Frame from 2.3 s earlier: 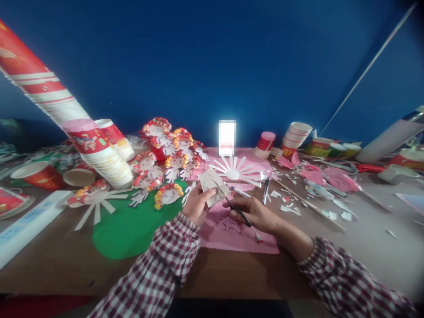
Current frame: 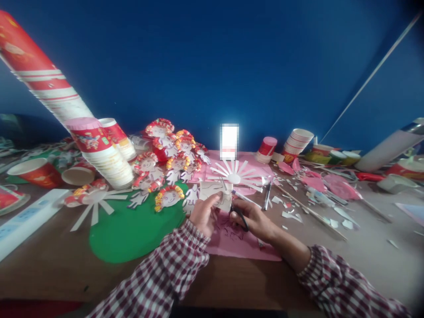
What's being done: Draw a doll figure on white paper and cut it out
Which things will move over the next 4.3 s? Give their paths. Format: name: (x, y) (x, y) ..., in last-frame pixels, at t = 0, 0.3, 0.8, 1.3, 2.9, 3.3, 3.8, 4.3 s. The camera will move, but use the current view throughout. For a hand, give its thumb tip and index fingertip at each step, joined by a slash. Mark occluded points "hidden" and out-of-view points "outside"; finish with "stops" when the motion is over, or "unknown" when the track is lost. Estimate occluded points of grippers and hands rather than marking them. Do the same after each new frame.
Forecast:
white paper with doll drawing: (217, 192) (217, 191) (217, 192) (217, 192) (217, 191) (216, 191) (200, 185) hidden
left hand: (224, 193)/(226, 195) (224, 191)/(224, 195) (223, 191)/(224, 190) (222, 191)/(225, 192) (224, 191)/(224, 192) (222, 190)/(221, 189) (210, 186)/(208, 187) unknown
right hand: (230, 216)/(232, 219) (232, 216)/(234, 222) (228, 216)/(231, 218) (226, 215)/(224, 215) (225, 212)/(226, 216) (226, 210)/(229, 214) (232, 208)/(228, 202) (233, 212)/(227, 205)

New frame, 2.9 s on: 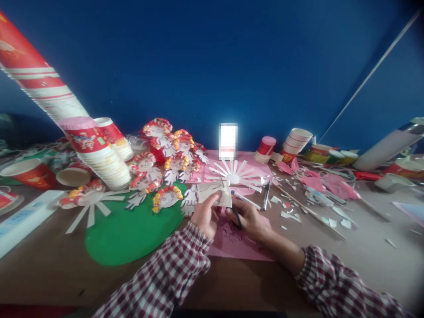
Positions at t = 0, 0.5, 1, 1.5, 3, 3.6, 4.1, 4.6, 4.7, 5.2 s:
white paper with doll drawing: (215, 192) (215, 191) (199, 186) hidden (204, 187) (205, 187) (205, 186) (207, 173) (211, 177) (212, 180)
black-handled scissors: (234, 209) (234, 208) (236, 205) (235, 209) (230, 205) (232, 206) (233, 205) (238, 200) stops
left hand: (222, 191)/(223, 193) (221, 190)/(220, 189) (209, 187)/(207, 187) unknown
right hand: (224, 212)/(225, 217) (224, 210)/(227, 214) (231, 208)/(227, 202) (232, 213)/(226, 206) (233, 213)/(227, 207) (234, 213)/(230, 210) (236, 213)/(231, 208) (235, 206)/(235, 204) (237, 204)/(237, 204) (236, 207)/(234, 203)

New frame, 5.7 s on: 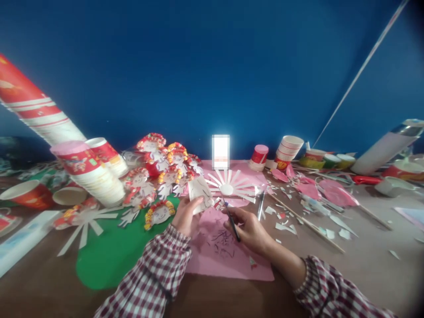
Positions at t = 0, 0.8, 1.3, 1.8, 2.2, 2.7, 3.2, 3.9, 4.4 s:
white paper with doll drawing: (200, 193) (206, 196) (208, 197) stops
left hand: (205, 197)/(204, 191) (210, 200)/(210, 196) (213, 202)/(213, 197) stops
right hand: (225, 223)/(223, 215) (222, 231)/(222, 227) (223, 231)/(221, 225) stops

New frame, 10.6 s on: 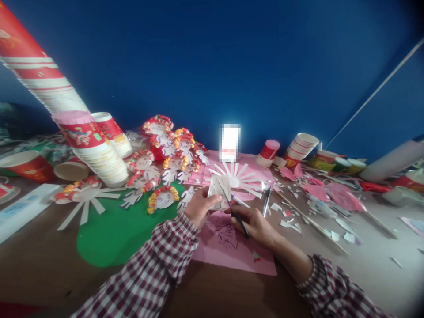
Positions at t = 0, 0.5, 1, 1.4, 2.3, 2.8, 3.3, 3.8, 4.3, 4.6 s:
right hand: (229, 220)/(224, 215) (230, 221)/(227, 217) (233, 217)/(235, 228) (231, 219)/(234, 226) (231, 218)/(233, 224) (232, 217)/(232, 224) (232, 217)/(236, 227) (231, 218)/(237, 227) (230, 219)/(236, 226) (230, 220)/(234, 225)

